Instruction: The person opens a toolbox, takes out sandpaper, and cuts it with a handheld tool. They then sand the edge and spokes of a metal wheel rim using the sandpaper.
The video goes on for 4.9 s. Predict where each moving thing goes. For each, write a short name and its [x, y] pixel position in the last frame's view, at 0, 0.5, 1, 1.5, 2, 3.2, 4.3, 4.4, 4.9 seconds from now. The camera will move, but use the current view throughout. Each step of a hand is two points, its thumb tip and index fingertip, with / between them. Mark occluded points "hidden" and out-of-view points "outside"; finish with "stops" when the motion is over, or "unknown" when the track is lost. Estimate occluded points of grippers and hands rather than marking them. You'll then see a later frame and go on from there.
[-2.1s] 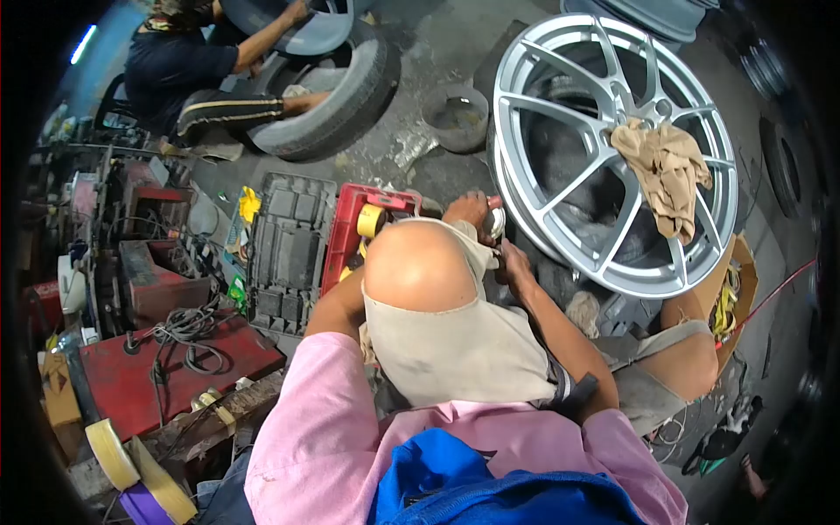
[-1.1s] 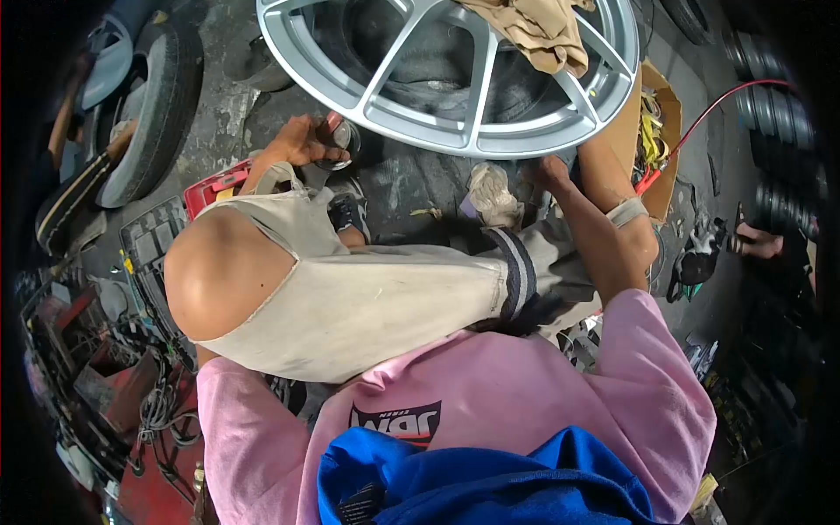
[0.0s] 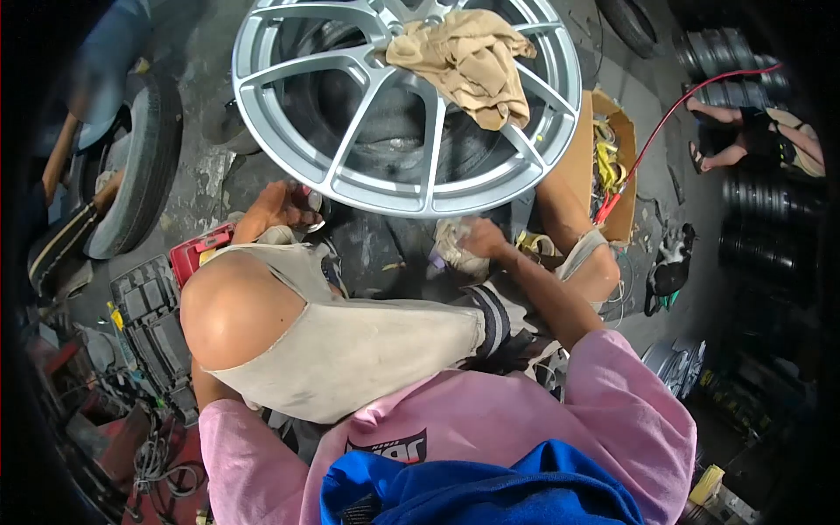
small red tube: [304, 193] [296, 190] [291, 191] [287, 193] [282, 194] [276, 192] [301, 193] [307, 195] [288, 183]
slim metal blade tool: hidden hidden hidden hidden hidden hidden [361, 224] [387, 229] [409, 240]
left hand: [314, 191]/[316, 193] [302, 215]/[298, 209] [280, 208]/[283, 201] [278, 201]/[279, 198] [290, 203]/[296, 196] [285, 198]/[289, 201] [312, 218]/[296, 190] [321, 225]/[291, 183] [298, 221]/[271, 168]
right hand: [458, 241]/[462, 226] [371, 268]/[365, 253] [355, 247]/[352, 234] [354, 232]/[351, 217] [342, 230]/[342, 215] [309, 208]/[316, 204] [387, 218]/[389, 222] [413, 222]/[414, 227] [419, 251]/[411, 221]

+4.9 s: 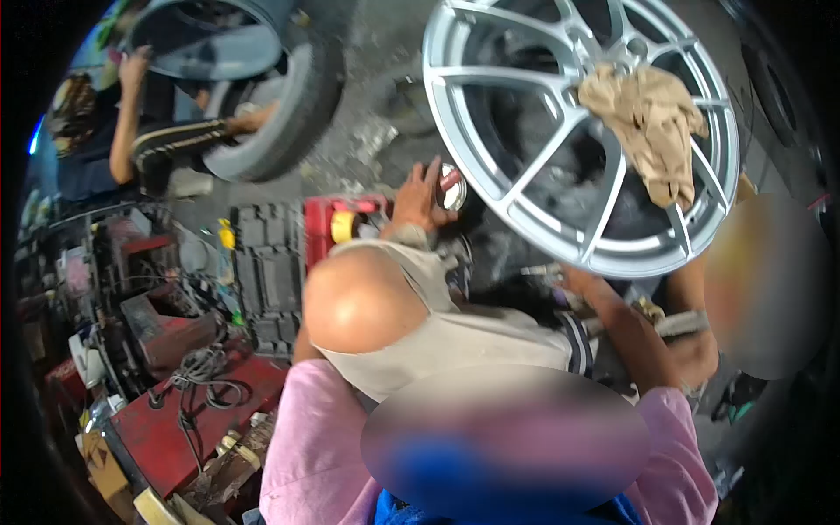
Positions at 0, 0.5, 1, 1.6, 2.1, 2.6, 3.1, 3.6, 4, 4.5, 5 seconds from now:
small red tube: [450, 180] [406, 178] stops
yellow-backed sandpaper piece: hidden hidden [610, 338] [673, 431] [702, 352] [726, 227] [700, 193] [656, 206] [675, 212] [656, 218] [646, 238]
slim metal blade tool: [542, 270] [549, 274] [638, 339] [700, 349] [752, 355] [773, 219] [746, 176] [713, 183] [725, 213] [703, 205] [694, 196]
left hand: [450, 219]/[437, 160] [400, 173]/[378, 137] [536, 395]/[534, 360] [658, 449]/[667, 431] [699, 387]/[685, 361] [690, 371]/[697, 350] [662, 372]/[642, 379] [651, 226]/[638, 208] [671, 235]/[661, 225] [650, 220]/[628, 216] [650, 223]/[632, 238]
right hand: [548, 284]/[550, 252] [562, 294]/[568, 281] [602, 348]/[614, 343] [694, 421]/[697, 421] [724, 341]/[727, 338] [753, 197]/[749, 207] [715, 164]/[714, 169] [678, 183]/[674, 191] [700, 217]/[697, 219] [686, 221]/[677, 226] [672, 216]/[664, 215]

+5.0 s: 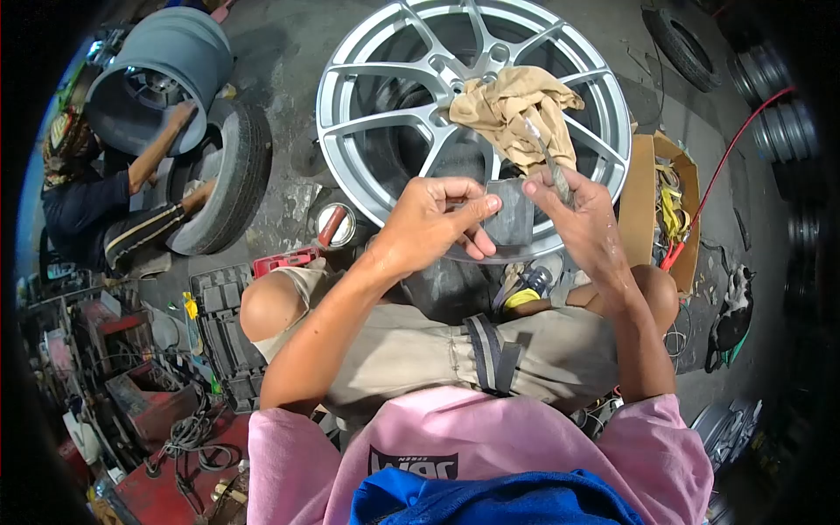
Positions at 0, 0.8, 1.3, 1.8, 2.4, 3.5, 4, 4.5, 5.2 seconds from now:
yellow-backed sandpaper piece: [509, 214] [524, 211] [553, 235] [574, 264] [557, 197] [465, 164] [479, 160] [488, 164] [476, 160]
slim metal blade tool: [550, 163] [567, 164] [593, 196] [606, 248] [680, 234] [534, 200] [528, 197] [534, 211] [530, 205]
left hand: [501, 200]/[493, 218] [526, 204]/[510, 209] [555, 212]/[546, 208] [582, 236]/[578, 239] [561, 169]/[551, 161] [458, 143]/[455, 144] [470, 142]/[467, 142] [477, 138]/[473, 138] [466, 137]/[467, 134]
right hand: [529, 187]/[530, 189] [538, 191]/[530, 190] [575, 222]/[578, 221] [598, 250]/[600, 247] [662, 228]/[673, 213] [552, 221]/[543, 196] [549, 222]/[539, 195] [558, 225]/[541, 210] [556, 226]/[544, 202]

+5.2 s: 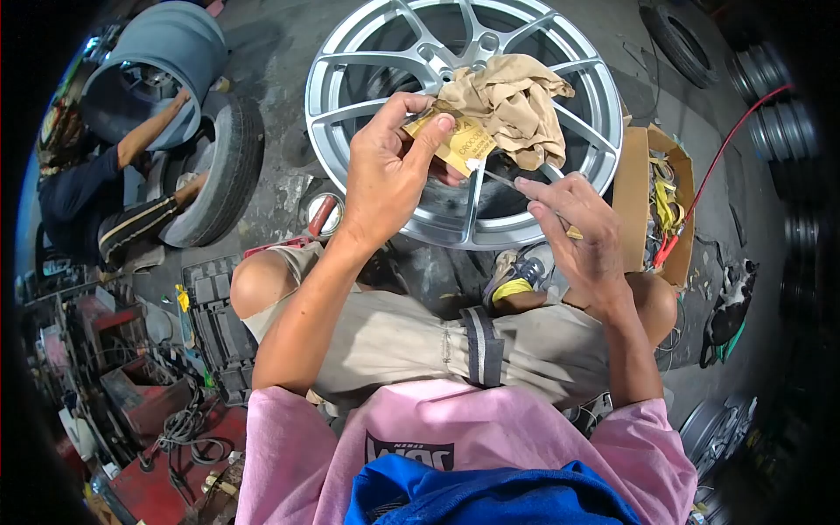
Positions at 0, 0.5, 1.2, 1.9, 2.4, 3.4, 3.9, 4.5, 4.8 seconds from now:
yellow-backed sandpaper piece: [458, 140] [462, 148] [460, 151] [444, 129] [533, 176] [549, 189] [541, 180] [530, 179] [524, 157]
slim metal blade tool: [514, 186] [514, 184] [505, 207] [524, 193] [586, 194] [602, 183] [594, 183] [580, 183] [572, 152]
left hand: [447, 117]/[449, 115] [457, 128]/[452, 120] [457, 130]/[454, 123] [432, 110]/[434, 111] [423, 98]/[449, 141] [572, 518]/[617, 454] [662, 493]/[671, 452] [637, 502]/[645, 453] [583, 208]/[556, 186]
right hand: [541, 208]/[529, 183] [541, 205]/[526, 181] [533, 216]/[515, 206] [538, 213]/[531, 189] [563, 188]/[555, 192] [581, 197]/[574, 202] [572, 192]/[565, 194] [562, 188]/[557, 192] [570, 191]/[561, 194]

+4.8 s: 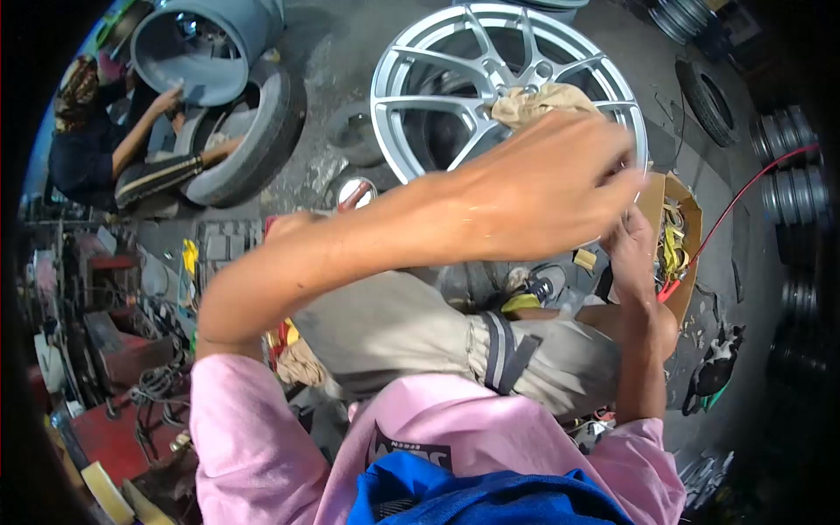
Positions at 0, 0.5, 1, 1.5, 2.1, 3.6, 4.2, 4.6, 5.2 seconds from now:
yellow-backed sandpaper piece: [566, 170] [561, 137] [544, 81] [504, 49] [513, 80] [508, 82] [497, 64] [517, 63] [521, 64]
slim metal blade tool: [607, 172] [598, 131] [583, 84] [569, 80] [542, 129] [545, 111] [554, 117] [563, 116] [559, 123]
left hand: [629, 193]/[608, 179] [533, 116]/[522, 100] [531, 70]/[532, 78] [502, 42]/[500, 45] [517, 71]/[513, 67] [512, 65]/[510, 72] [502, 59]/[494, 55] [519, 59]/[513, 54] [524, 57]/[516, 50]
right hand: [602, 203]/[593, 207] [584, 136]/[586, 150] [570, 85]/[569, 98] [575, 89]/[572, 85] [555, 141]/[554, 129] [570, 136]/[559, 113] [570, 139]/[561, 114] [570, 133]/[568, 103] [575, 134]/[561, 123]

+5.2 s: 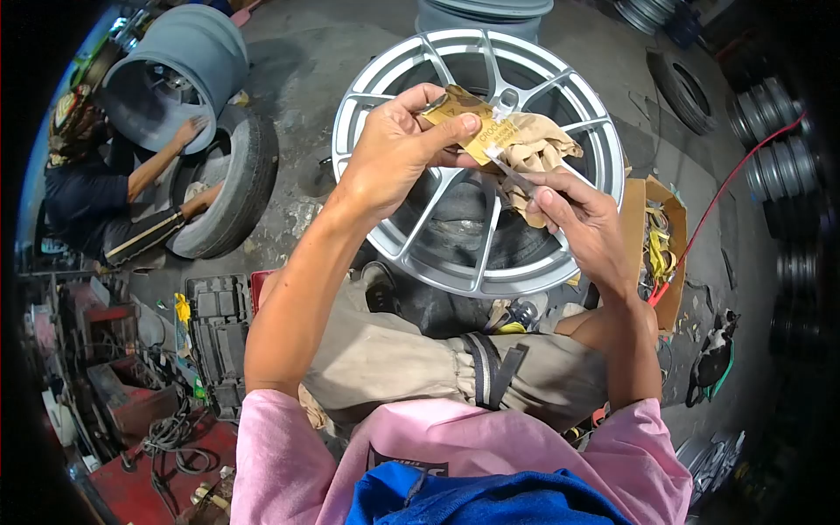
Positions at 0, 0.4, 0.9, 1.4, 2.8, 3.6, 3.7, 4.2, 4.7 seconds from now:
small red tube: hidden hidden [325, 256] hidden [392, 96] [493, 174] [492, 183] [501, 225] [485, 192]
yellow-backed sandpaper piece: [475, 125] [442, 113] [309, 205] hidden [388, 111] hidden hidden hidden hidden
slim metal blade tool: [522, 181] [510, 180] [492, 180] [502, 152] hidden [592, 219] [592, 221] [565, 242] [537, 218]
left hand: [478, 121]/[471, 105] [438, 114]/[434, 97] [302, 202]/[302, 203] [344, 255]/[334, 245] [370, 109]/[364, 98] [479, 190]/[496, 183] [479, 196]/[492, 190] [484, 239]/[500, 232] [469, 217]/[484, 207]
right hand: [539, 195]/[525, 179] [534, 194]/[520, 186] [503, 194]/[496, 184] [517, 170]/[512, 160] [631, 212]/[633, 201] [614, 229]/[631, 227] [611, 231]/[628, 228] [587, 244]/[596, 239] [555, 222]/[550, 233]

